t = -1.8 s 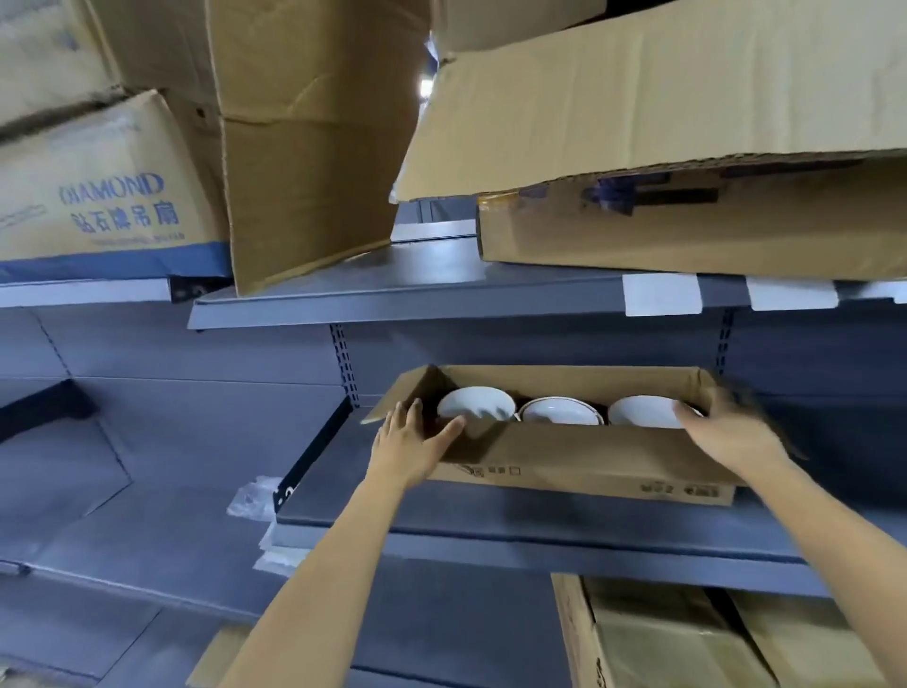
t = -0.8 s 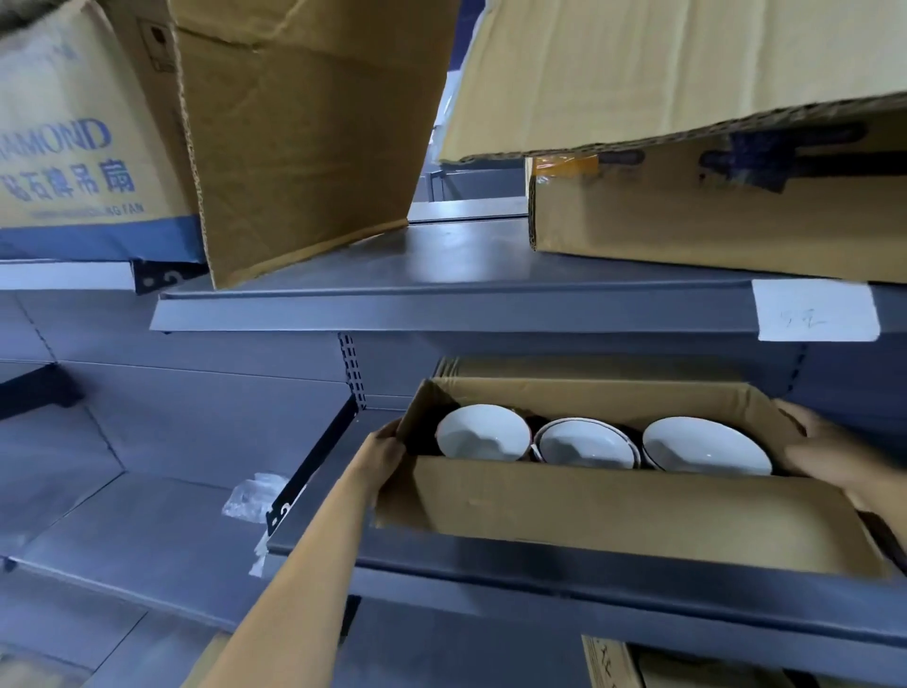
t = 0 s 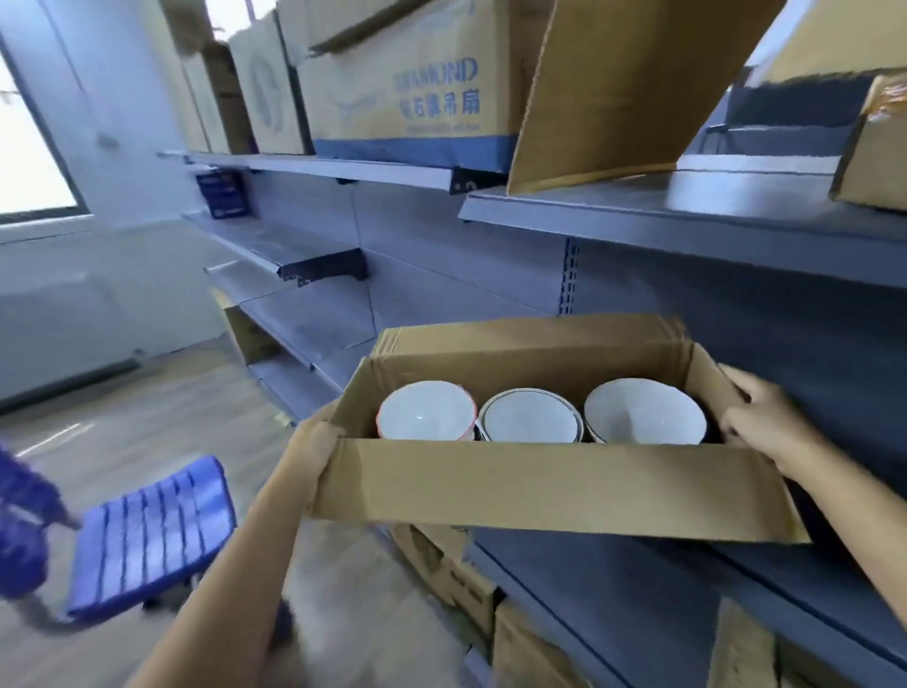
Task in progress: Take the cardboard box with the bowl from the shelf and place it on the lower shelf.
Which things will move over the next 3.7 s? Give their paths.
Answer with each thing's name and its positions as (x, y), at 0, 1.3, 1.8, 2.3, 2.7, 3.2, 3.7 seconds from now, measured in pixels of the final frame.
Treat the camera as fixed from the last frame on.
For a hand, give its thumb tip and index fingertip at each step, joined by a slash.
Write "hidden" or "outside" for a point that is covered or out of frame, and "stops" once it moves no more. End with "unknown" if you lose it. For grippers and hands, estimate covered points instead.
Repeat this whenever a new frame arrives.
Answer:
open cardboard box of bowls: (539, 433) (146, 549) (213, 453) (246, 410) (236, 391) (282, 375) (316, 360)
left hand: (346, 435)/(364, 405) outside (35, 516)/(40, 481) (116, 430)/(119, 413) (129, 390)/(144, 372) (204, 362)/(222, 347) (253, 343)/(267, 327)
right hand: (728, 416)/(710, 361) (314, 473)/(296, 431) (338, 411)/(327, 381) (351, 390)/(346, 362) (332, 393)/(338, 365) (359, 388)/(375, 361) (383, 379)/(401, 355)

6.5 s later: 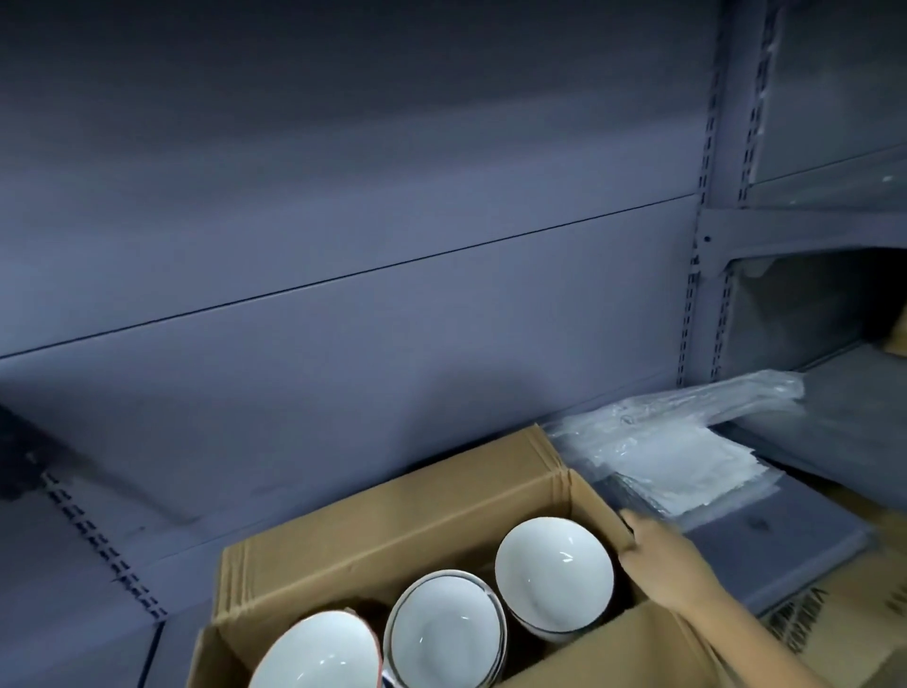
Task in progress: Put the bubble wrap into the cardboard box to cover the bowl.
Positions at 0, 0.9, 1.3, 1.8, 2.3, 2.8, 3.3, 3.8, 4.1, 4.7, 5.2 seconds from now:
large clear plastic wrap: (673, 411) (673, 411) (631, 445) (391, 638) outside outside (350, 685) (373, 633) (382, 588) (393, 582) (395, 587)

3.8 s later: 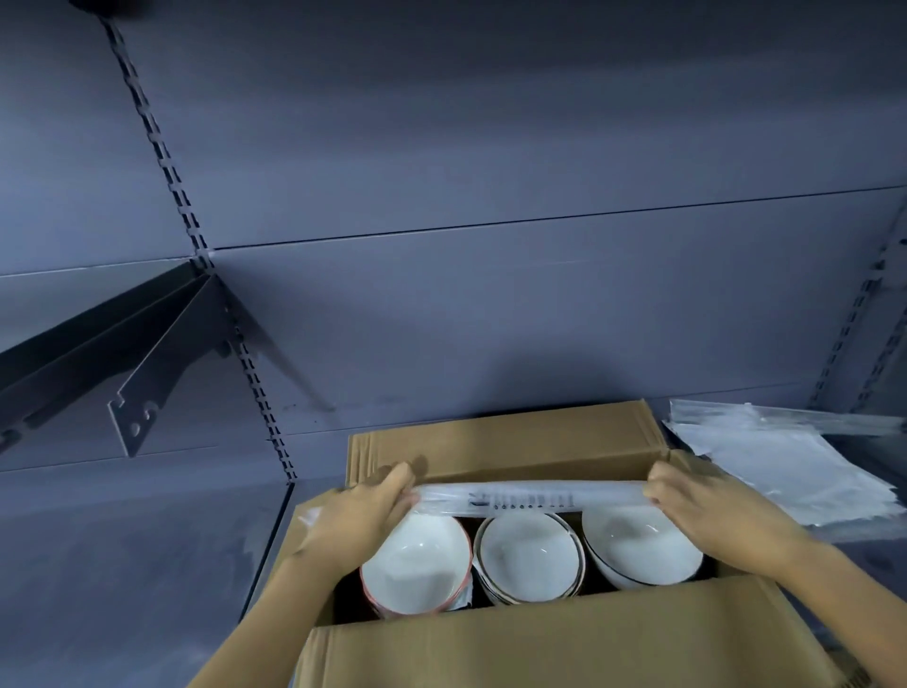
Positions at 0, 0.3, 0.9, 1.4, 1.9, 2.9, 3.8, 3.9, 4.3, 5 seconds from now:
large clear plastic wrap: (527, 498) (514, 482) (518, 486) (518, 492) (518, 495) (499, 506) (534, 499) stops
left hand: (420, 490)/(401, 491) (374, 522)/(394, 490) (355, 558)/(378, 533) (360, 585)/(372, 541) (386, 513)/(394, 471) (407, 581)/(393, 540) (430, 478)/(434, 485) (500, 466)/(506, 466) (622, 512)/(630, 478) (620, 502)/(624, 470)
right hand: (673, 503)/(665, 503) (670, 512)/(626, 483) (661, 502)/(657, 499) (626, 470)/(643, 490) (638, 448)/(654, 488) (631, 470)/(633, 482) (641, 474)/(633, 483) (654, 472)/(648, 480) (705, 441)/(690, 437) (684, 417)/(687, 402)

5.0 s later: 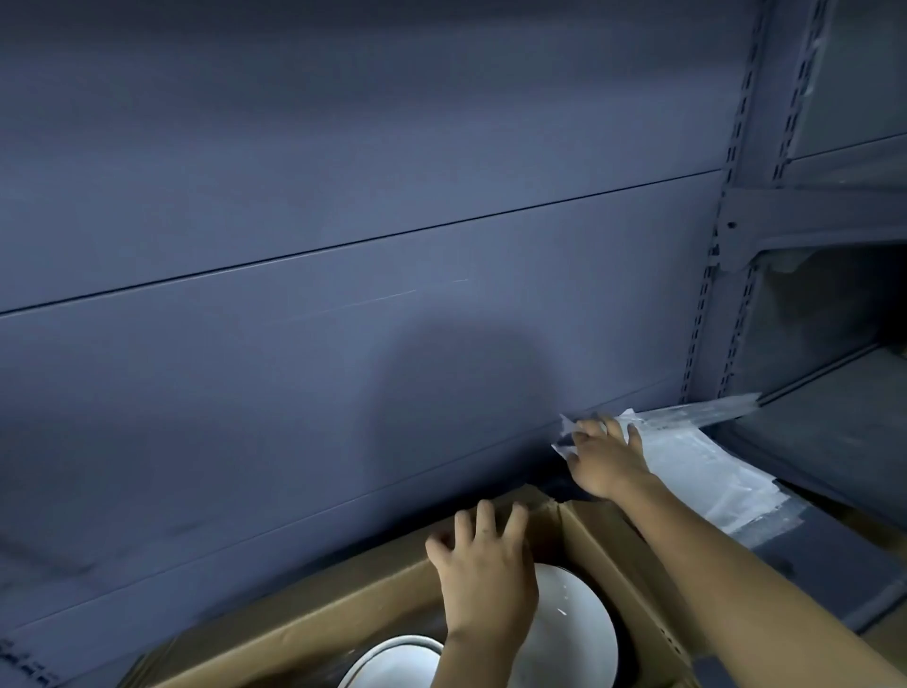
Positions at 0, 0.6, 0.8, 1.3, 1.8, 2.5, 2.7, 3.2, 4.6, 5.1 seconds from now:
folded clear plastic wrap strip: (666, 417) (400, 517) (483, 619) outside outside outside hidden hidden hidden hidden
left hand: (517, 585)/(515, 541) (439, 547)/(438, 533) (329, 629)/(338, 616) outside outside outside outside outside outside outside
right hand: (571, 447)/(571, 426) (432, 547)/(353, 532) (437, 623)/(345, 590) outside/(441, 666) outside outside outside outside outside outside

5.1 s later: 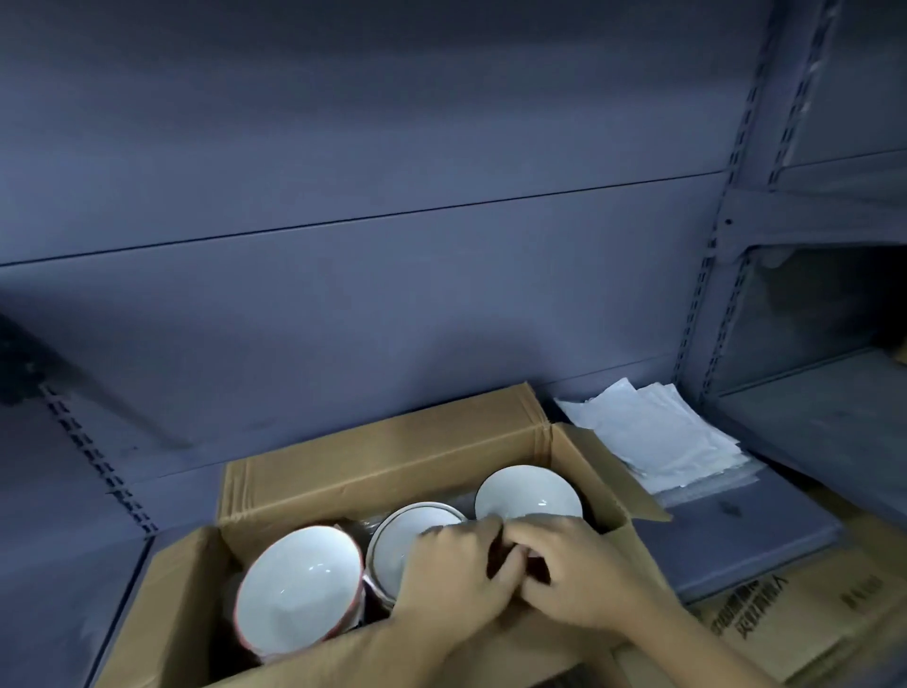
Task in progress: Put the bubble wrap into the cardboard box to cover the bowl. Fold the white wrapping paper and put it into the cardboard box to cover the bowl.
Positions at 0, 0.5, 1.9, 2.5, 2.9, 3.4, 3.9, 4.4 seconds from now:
white wrapping paper sheet: (645, 433) (645, 433) (619, 418) (528, 377) (481, 438) (531, 427) (499, 437) (509, 436)
left hand: (523, 549)/(489, 546) (636, 525)/(620, 524) (589, 528)/(579, 511) (575, 480)/(519, 420) (465, 479)/(466, 463) (468, 472)/(477, 459) (447, 459)/(454, 454) (453, 474)/(457, 454)
right hand: (517, 567)/(515, 561) (651, 475)/(634, 470) (661, 499)/(635, 479) (530, 464)/(518, 424) (492, 479)/(505, 433) (561, 429)/(578, 444) (531, 434)/(527, 430) (554, 445)/(548, 423)

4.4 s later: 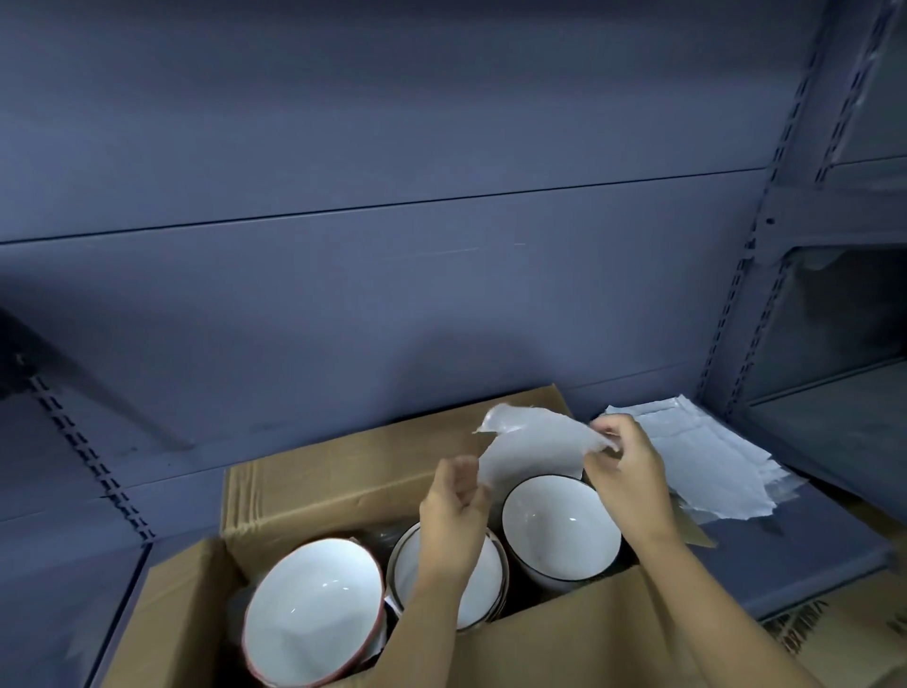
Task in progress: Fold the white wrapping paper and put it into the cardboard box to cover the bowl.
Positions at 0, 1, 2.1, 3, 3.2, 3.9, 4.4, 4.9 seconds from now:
white wrapping paper sheet: (539, 444) (532, 474) (531, 480) (536, 534) (539, 541) (555, 516) (553, 502) (545, 505)
left hand: (481, 484)/(485, 462) (555, 554)/(539, 521) (547, 521)/(527, 521) (506, 508)/(487, 511) (514, 522)/(505, 533) (612, 569)/(523, 464) (579, 537)/(534, 505) (582, 539)/(534, 507)
right hand: (590, 454)/(584, 431) (596, 516)/(566, 478) (546, 484)/(527, 467) (542, 504)/(520, 466) (539, 504)/(519, 468) (561, 461)/(552, 449) (553, 473)/(548, 464) (542, 480)/(539, 457)

